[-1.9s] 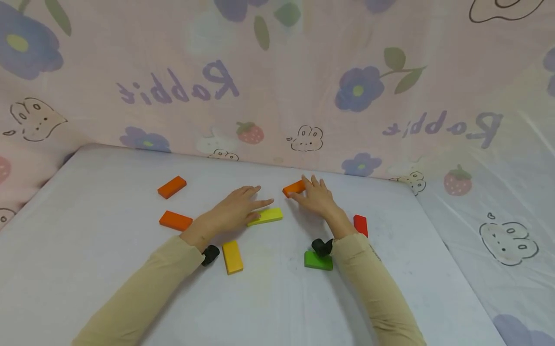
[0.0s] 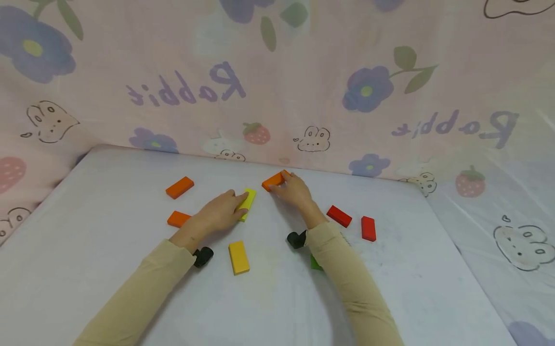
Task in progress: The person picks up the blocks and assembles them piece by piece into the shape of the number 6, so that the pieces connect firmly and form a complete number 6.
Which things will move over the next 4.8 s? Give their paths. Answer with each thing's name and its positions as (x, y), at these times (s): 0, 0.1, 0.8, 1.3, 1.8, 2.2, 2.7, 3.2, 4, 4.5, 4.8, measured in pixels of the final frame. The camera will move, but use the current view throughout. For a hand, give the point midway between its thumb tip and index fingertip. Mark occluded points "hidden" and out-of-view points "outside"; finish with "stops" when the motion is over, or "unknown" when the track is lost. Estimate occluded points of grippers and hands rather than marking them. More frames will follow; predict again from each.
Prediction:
orange block: (275, 181) (272, 180) (259, 178) stops
right hand: (279, 179) (276, 178) (263, 177) (261, 177) (268, 178) (285, 178) (300, 183) (316, 196) (337, 210) (342, 216) (341, 215)

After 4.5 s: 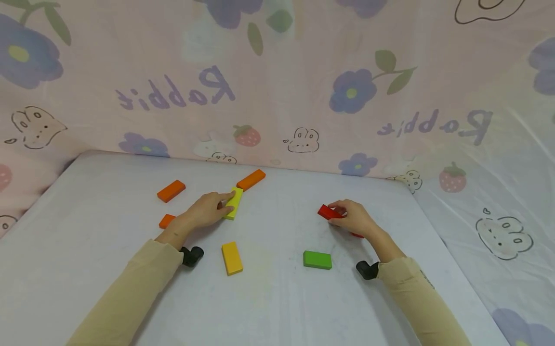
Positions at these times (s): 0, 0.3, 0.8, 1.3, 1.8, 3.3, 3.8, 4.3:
red block: (330, 213) (329, 212) (320, 205) (303, 202) (289, 201) (253, 211) (249, 212) (248, 212)
right hand: (333, 214) (331, 214) (322, 208) (306, 203) (292, 201) (254, 212) (250, 214) (248, 212)

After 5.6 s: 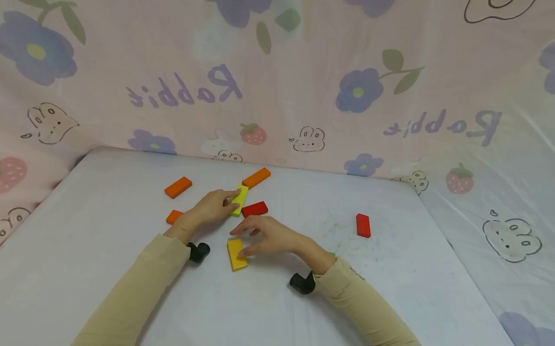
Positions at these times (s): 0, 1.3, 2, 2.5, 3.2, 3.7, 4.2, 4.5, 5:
golden yellow block: (237, 255) (240, 252) (255, 230) (269, 211) (280, 206) (286, 206) (286, 209) (283, 210) (280, 210)
right hand: (237, 247) (238, 255) (254, 231) (269, 210) (281, 204) (287, 206) (287, 210) stops

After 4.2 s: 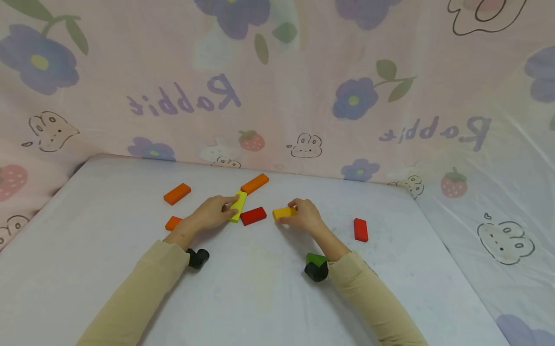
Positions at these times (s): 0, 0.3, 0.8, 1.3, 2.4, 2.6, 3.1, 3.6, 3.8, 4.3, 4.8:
green block: (317, 259) (317, 259) (317, 259) (317, 259) (317, 259) (317, 259) (317, 259) (323, 263) (322, 262) (314, 248) (307, 236)
right hand: (286, 214) (286, 215) (284, 217) (287, 217) (298, 237) (302, 243) (311, 255) (315, 264) (315, 264) (310, 247) (305, 231)

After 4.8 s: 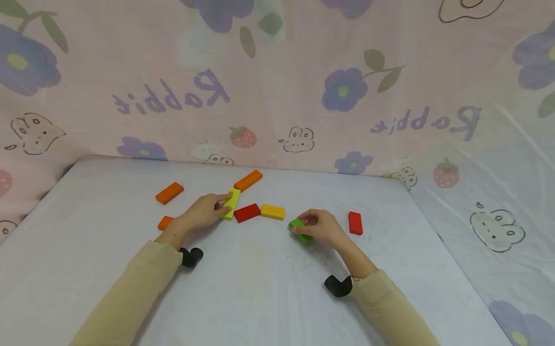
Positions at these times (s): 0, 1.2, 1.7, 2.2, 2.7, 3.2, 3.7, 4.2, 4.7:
right hand: (299, 227) (292, 223) (293, 224) (306, 218) (330, 211) (346, 214) (354, 216) (357, 222) (351, 223)

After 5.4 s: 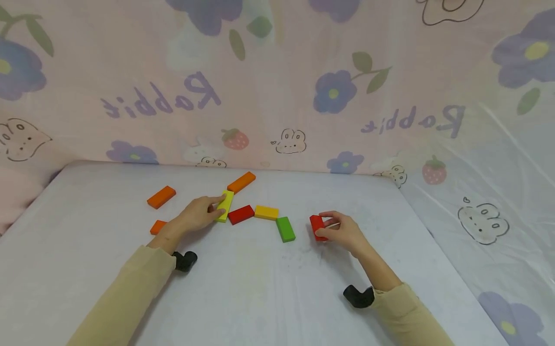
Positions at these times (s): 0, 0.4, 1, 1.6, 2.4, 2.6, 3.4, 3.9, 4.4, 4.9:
red block: (318, 228) (305, 239) (292, 251) (288, 256) (281, 254) (280, 253) stops
right hand: (321, 225) (307, 237) (293, 249) (290, 253) (289, 252) (290, 250) (287, 240) stops

